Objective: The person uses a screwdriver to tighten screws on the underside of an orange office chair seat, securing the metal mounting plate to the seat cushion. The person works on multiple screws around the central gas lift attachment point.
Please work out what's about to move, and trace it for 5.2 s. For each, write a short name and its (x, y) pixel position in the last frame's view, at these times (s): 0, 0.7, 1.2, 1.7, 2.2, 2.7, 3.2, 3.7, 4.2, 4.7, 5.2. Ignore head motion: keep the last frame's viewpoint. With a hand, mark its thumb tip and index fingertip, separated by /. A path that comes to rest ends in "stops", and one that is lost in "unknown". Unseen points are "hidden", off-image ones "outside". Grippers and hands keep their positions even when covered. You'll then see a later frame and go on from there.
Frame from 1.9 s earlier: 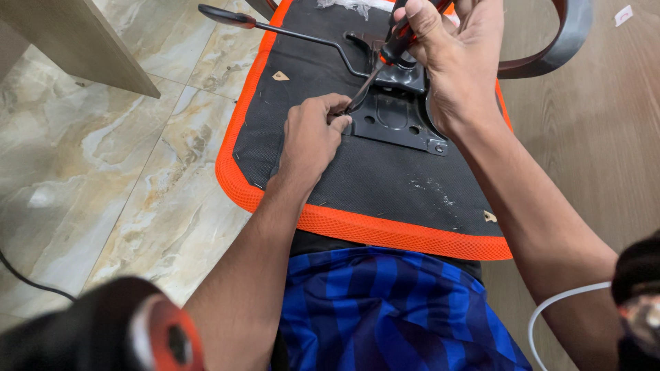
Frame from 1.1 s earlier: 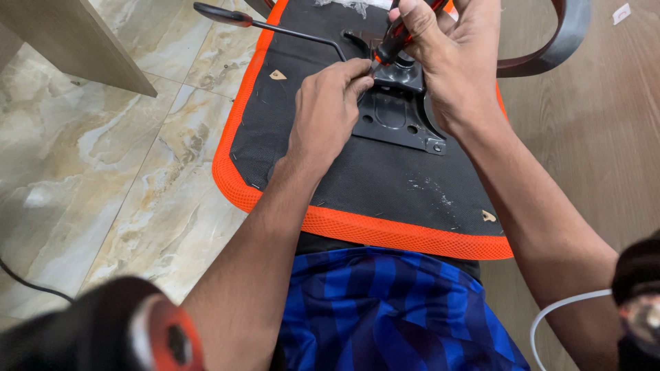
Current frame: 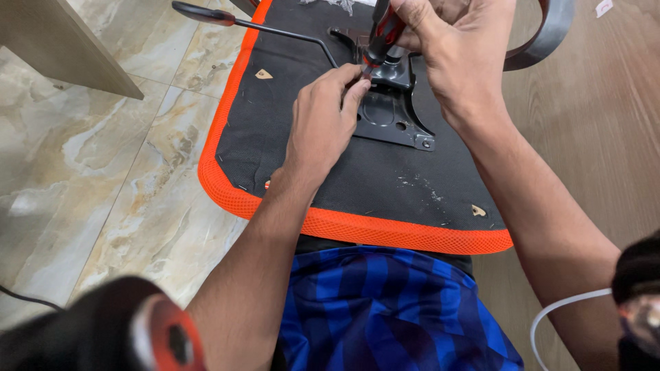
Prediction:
red and black screwdriver: (381, 41) (371, 49) (368, 57) (383, 62) (390, 53) (386, 50) (383, 49) (369, 44) (371, 47) stops
left hand: (366, 80)/(365, 75) (353, 87)/(357, 76) (327, 89)/(343, 86) (335, 116)/(323, 102) (328, 118)/(320, 92) (326, 119)/(324, 103) (327, 117)/(325, 105) (337, 104)/(338, 105) (343, 108)/(346, 104) (341, 105)/(343, 103) (340, 107)/(339, 112)
right hand: outside outside/(395, 13) (384, 3)/(385, 28) (401, 29)/outside (434, 1)/(432, 20) outside/(421, 16) outside/(410, 1) outside/(405, 17) outside/(402, 9) outside outside

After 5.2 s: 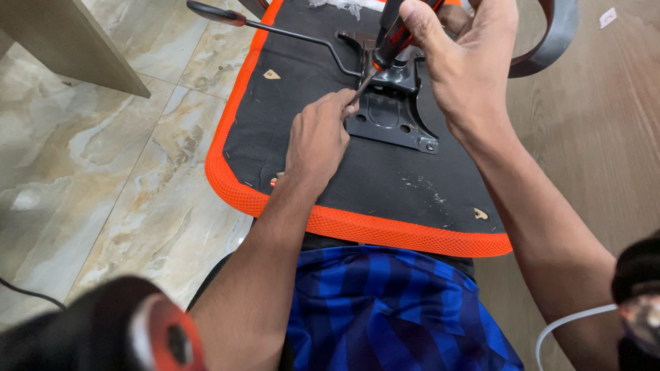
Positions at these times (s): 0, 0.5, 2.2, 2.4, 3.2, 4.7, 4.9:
red and black screwdriver: (387, 50) (398, 55) (379, 52) (383, 53) (370, 44) (392, 40) (384, 37)
left hand: (349, 106)/(348, 111) (348, 111)/(352, 110) (341, 108)/(346, 103) (348, 108)/(350, 102) (345, 100)/(350, 97) stops
right hand: outside (422, 6)/outside (429, 2)/(410, 16) outside/(416, 10) outside/(406, 24) outside outside

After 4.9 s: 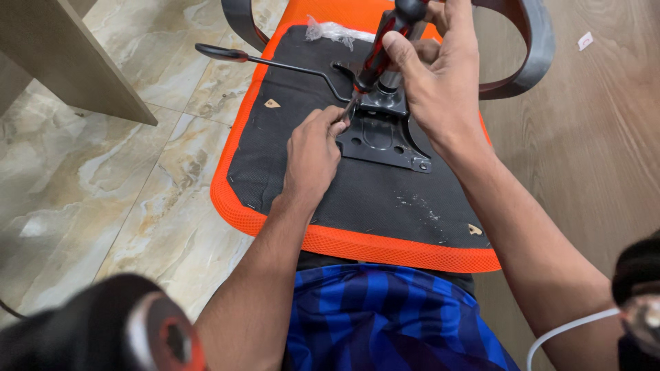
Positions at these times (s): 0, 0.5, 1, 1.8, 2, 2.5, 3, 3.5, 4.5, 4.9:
red and black screwdriver: (371, 71) (365, 67) (369, 68) (372, 69) (368, 67) (364, 61) (363, 59) (362, 63) (356, 56) (356, 58)
right hand: (390, 40)/outside (370, 35)/outside (372, 38)/(406, 1) (377, 35)/outside (374, 30)/outside (378, 28)/outside (377, 35)/outside (371, 50)/outside (343, 65)/(350, 40) (349, 71)/(346, 44)

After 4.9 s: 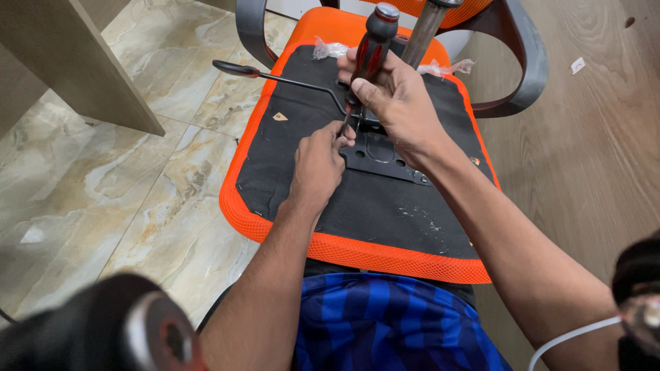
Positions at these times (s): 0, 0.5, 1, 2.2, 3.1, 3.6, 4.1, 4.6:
right hand: (357, 87)/(354, 61) (357, 88)/(362, 62) (355, 88)/(362, 61) (357, 89)/(360, 64) (345, 93)/(357, 59) (346, 94)/(365, 65) (359, 87)/(370, 72) (353, 90)/(356, 70)

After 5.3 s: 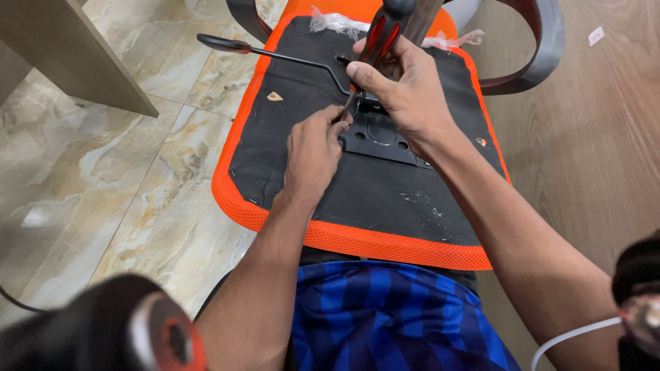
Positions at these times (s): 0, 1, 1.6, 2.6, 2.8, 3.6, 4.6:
red and black screwdriver: (369, 58) (370, 61) (351, 66) (372, 62) (371, 60) (351, 59) (373, 64)
left hand: (342, 125)/(346, 122) (341, 122)/(341, 109) (338, 120)/(339, 122) (343, 120)/(346, 108) (344, 120)/(348, 119) stops
right hand: (350, 70)/(356, 50) (345, 77)/(369, 45) (334, 85)/(351, 56) (360, 73)/(371, 45) (351, 68)/(366, 43) (364, 57)/(360, 29) (353, 77)/(359, 60)

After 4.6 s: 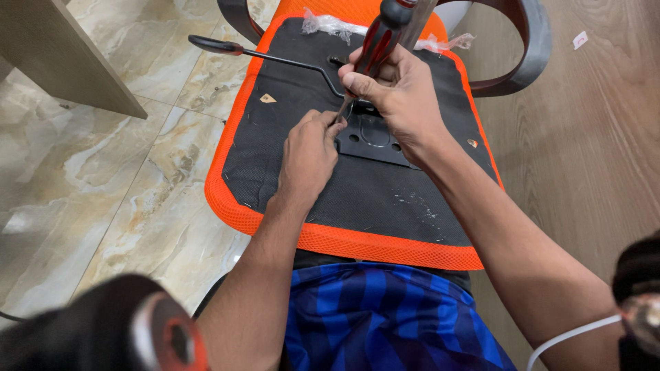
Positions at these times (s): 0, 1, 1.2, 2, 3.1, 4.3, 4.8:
red and black screwdriver: (367, 65) (357, 64) (352, 65) (365, 67) (357, 63) (364, 66) (366, 67)
right hand: (347, 77)/(353, 61) (362, 72)/(356, 44) (346, 74)/(358, 52) (362, 68)/(359, 43) (349, 75)/(345, 48) (352, 67)/(355, 43) (354, 69)/(359, 47)

